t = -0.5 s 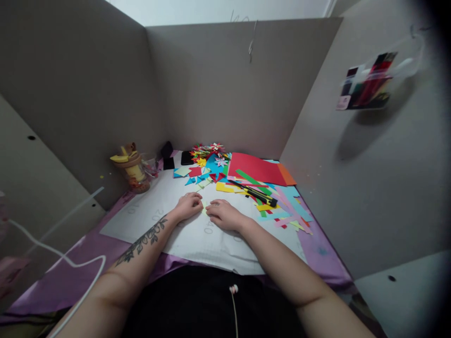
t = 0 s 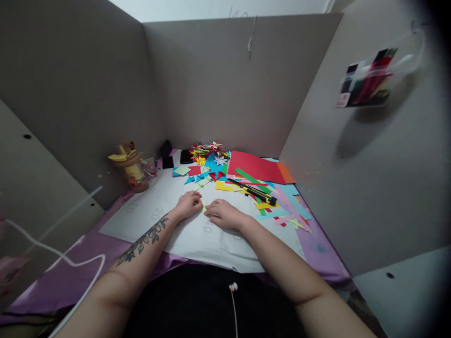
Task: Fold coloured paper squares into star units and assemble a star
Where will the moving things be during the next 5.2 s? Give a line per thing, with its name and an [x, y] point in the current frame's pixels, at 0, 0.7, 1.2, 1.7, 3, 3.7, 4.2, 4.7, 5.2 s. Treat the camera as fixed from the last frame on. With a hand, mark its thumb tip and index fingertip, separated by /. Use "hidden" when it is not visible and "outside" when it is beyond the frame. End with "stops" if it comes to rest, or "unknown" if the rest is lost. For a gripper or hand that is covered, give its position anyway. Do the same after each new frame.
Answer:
pale green folded paper square: [204, 208] [203, 207] [203, 207] [208, 198] [206, 199] [210, 205] [208, 198] stops
left hand: [202, 204]/[200, 207] [199, 202]/[201, 200] [198, 204]/[200, 202] [203, 199]/[203, 201] [206, 201]/[203, 201] [205, 207]/[209, 206] [206, 202]/[204, 199] stops
right hand: [211, 219]/[204, 216] [208, 220]/[203, 216] [211, 220]/[206, 220] [215, 202]/[214, 202] [214, 202]/[214, 200] [218, 201]/[215, 202] [217, 202]/[214, 203] stops

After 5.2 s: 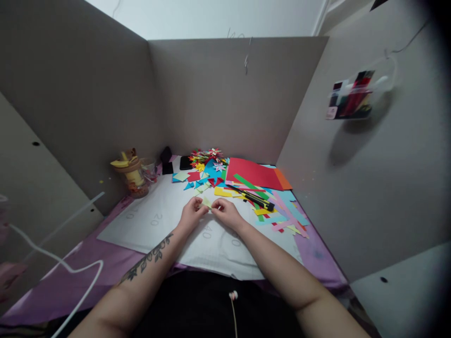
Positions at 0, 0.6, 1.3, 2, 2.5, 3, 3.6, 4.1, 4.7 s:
left hand: [207, 208]/[203, 203] [208, 209]/[204, 204] [208, 209]/[204, 207] [210, 209]/[207, 205] [207, 205]/[205, 206] [206, 206]/[204, 205] [204, 203]/[199, 200] [208, 206]/[200, 194] [208, 206]/[203, 201]

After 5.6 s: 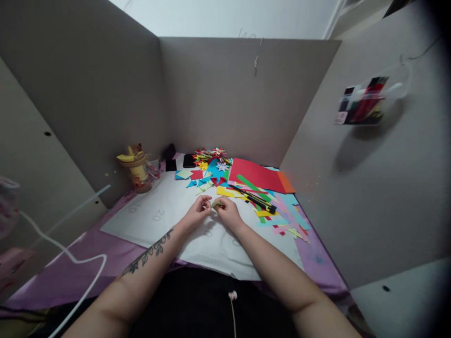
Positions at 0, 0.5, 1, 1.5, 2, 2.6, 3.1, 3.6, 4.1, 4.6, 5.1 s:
pale green folded paper square: [216, 204] [220, 199] [219, 197] [218, 199] [216, 199] [214, 202] [211, 200] [212, 195] [214, 202] stops
right hand: [216, 206]/[214, 207] [217, 204]/[216, 204] [217, 204]/[217, 203] [216, 204]/[215, 203] [213, 204]/[215, 205] [212, 205]/[213, 207] [228, 193]/[227, 196] [215, 203]/[220, 207] [213, 205]/[218, 209] [211, 206]/[214, 208] [212, 205]/[213, 205]

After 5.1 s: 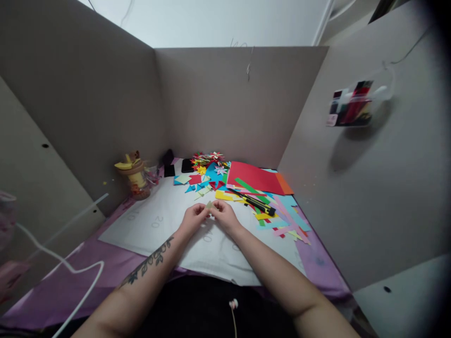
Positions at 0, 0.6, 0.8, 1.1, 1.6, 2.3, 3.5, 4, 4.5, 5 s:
left hand: [210, 209]/[209, 212] [210, 209]/[210, 211] [209, 208]/[210, 211] [208, 210]/[210, 211] [208, 210]/[210, 213] [207, 208]/[209, 210] [206, 210]/[208, 212] [205, 207]/[205, 203] [207, 209]/[209, 206] [209, 209]/[210, 210]

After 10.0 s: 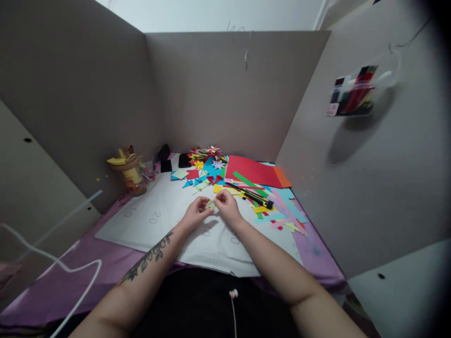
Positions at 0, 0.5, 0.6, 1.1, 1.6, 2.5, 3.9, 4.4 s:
left hand: [212, 210]/[211, 203] [201, 200]/[201, 204] [202, 201]/[201, 204] [206, 204]/[206, 208] [205, 203]/[207, 206] [210, 208]/[208, 210] [197, 199]/[198, 203] [202, 201]/[203, 206]
right hand: [216, 200]/[217, 199] [220, 197]/[222, 194] [220, 197]/[221, 195] [210, 206]/[209, 209] [211, 206]/[211, 209] [214, 201]/[215, 204] stops

